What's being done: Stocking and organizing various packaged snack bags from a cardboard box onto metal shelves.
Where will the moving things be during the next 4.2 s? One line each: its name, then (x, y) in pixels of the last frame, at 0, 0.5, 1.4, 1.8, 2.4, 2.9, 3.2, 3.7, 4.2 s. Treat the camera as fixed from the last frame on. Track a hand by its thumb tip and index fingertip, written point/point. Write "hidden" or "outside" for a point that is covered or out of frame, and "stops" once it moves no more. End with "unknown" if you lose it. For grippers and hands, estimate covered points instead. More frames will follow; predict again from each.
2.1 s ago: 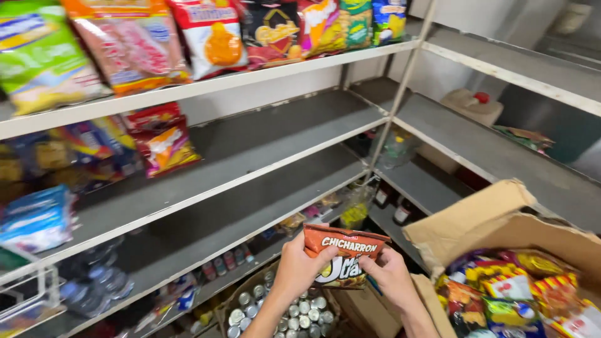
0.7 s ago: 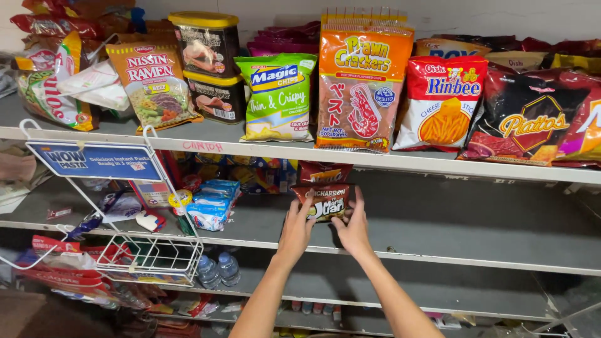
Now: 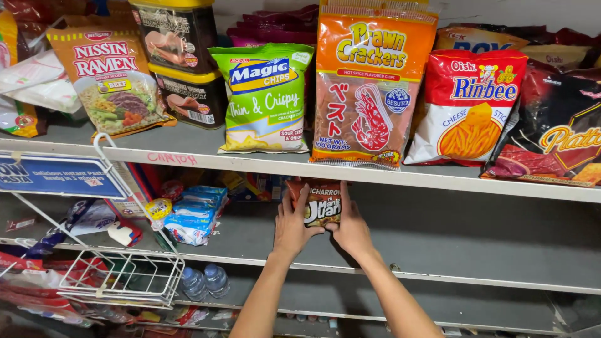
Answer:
left hand: (322, 234)/(305, 184) (324, 236)/(310, 187) outside/(371, 329) outside unknown
right hand: (328, 227)/(347, 181) (332, 229)/(354, 186) outside outside outside outside outside unknown

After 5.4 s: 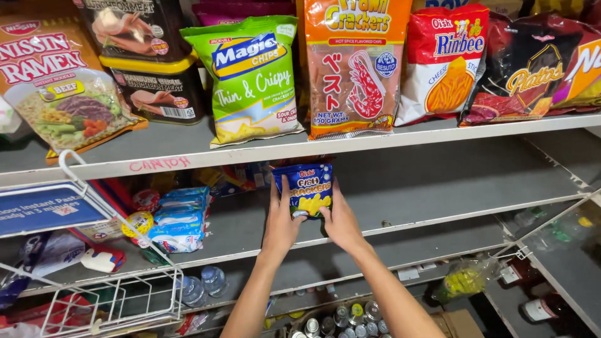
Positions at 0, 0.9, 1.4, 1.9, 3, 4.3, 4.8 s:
small black and red Piattos bag: outside outside outside outside outside (318, 239) (306, 214)
left hand: (306, 218)/(283, 174) (404, 267)/(387, 229) outside outside outside (300, 242)/(281, 218) (296, 213)/(274, 200)
right hand: (323, 207)/(335, 175) (484, 334)/(505, 298) outside outside outside (340, 248)/(340, 234) (324, 215)/(337, 202)

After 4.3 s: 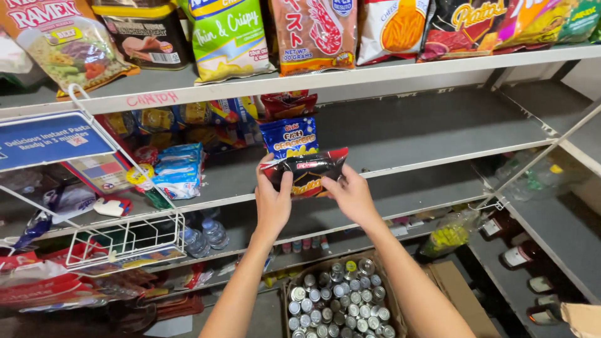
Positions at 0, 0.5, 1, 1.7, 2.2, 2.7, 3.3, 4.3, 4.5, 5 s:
small black and red Piattos bag: (305, 175) (296, 160) (292, 155) (298, 162) stops
green Mang Juan chicharron bag: outside outside outside outside outside outside outside outside (530, 287) (391, 156)
left hand: (288, 172)/(272, 154) (287, 157)/(267, 148) (289, 160)/(269, 138) (332, 182)/(307, 155) (579, 303)/(567, 264) outside outside outside (551, 311)/(532, 286) (396, 169)/(387, 153)
right hand: (324, 179)/(324, 169) (312, 158)/(324, 148) (294, 165)/(301, 139) (356, 215)/(369, 183) outside outside outside outside outside/(598, 312) (432, 168)/(435, 162)

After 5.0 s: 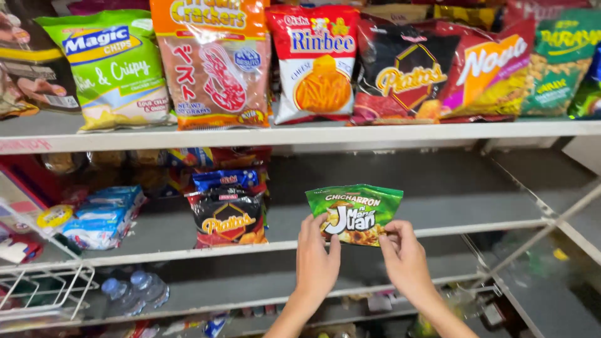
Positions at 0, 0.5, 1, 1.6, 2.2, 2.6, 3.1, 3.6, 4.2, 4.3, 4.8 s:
green Mang Juan chicharron bag: (353, 215) (316, 153) (300, 135) (297, 132) (295, 139) (313, 147) stops
left hand: (334, 235)/(325, 214) (305, 169)/(292, 153) (298, 156)/(281, 140) (303, 167)/(297, 149) (307, 165)/(306, 158) (374, 224)/(378, 218) outside outside outside outside outside
right hand: (383, 237)/(388, 230) (327, 174)/(333, 165) (309, 158)/(315, 148) (316, 164)/(317, 139) (331, 177)/(334, 151) (445, 286)/(453, 243) outside outside outside outside outside

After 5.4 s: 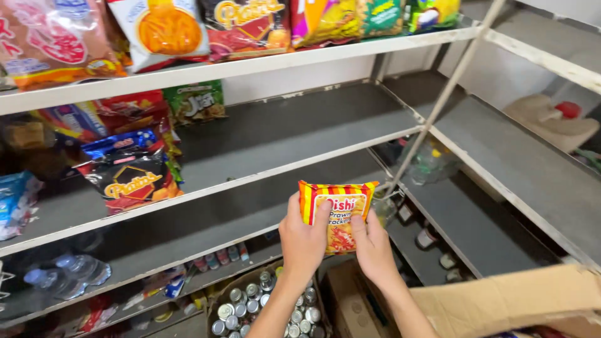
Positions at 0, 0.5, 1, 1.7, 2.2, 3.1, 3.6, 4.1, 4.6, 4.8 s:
striped Oishi prawn crackers bag: (337, 215) (229, 140) (206, 106) (193, 104) (198, 106) (203, 112) stops
left hand: (325, 202)/(311, 193) (209, 142)/(188, 128) (217, 142)/(195, 117) (208, 133)/(187, 116) (211, 135)/(187, 116) (424, 284)/(425, 264) outside outside outside outside
right hand: (360, 214)/(353, 206) (245, 153)/(246, 145) (221, 112)/(224, 109) (209, 114)/(200, 98) (227, 131)/(215, 111) (537, 312)/(536, 279) outside outside outside outside

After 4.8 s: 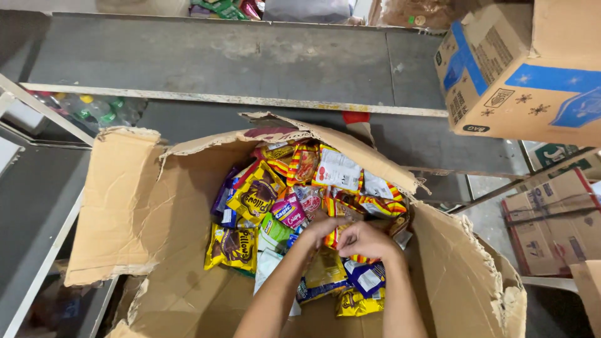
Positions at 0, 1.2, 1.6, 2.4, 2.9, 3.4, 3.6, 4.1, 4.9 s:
striped Oishi prawn crackers bag: (342, 222) outside outside outside outside outside outside outside hidden
left hand: (346, 213)/(344, 214) outside outside outside outside outside outside outside (292, 216)/(293, 193)
right hand: (344, 255)/(344, 250) outside outside outside outside outside outside outside (303, 224)/(300, 215)

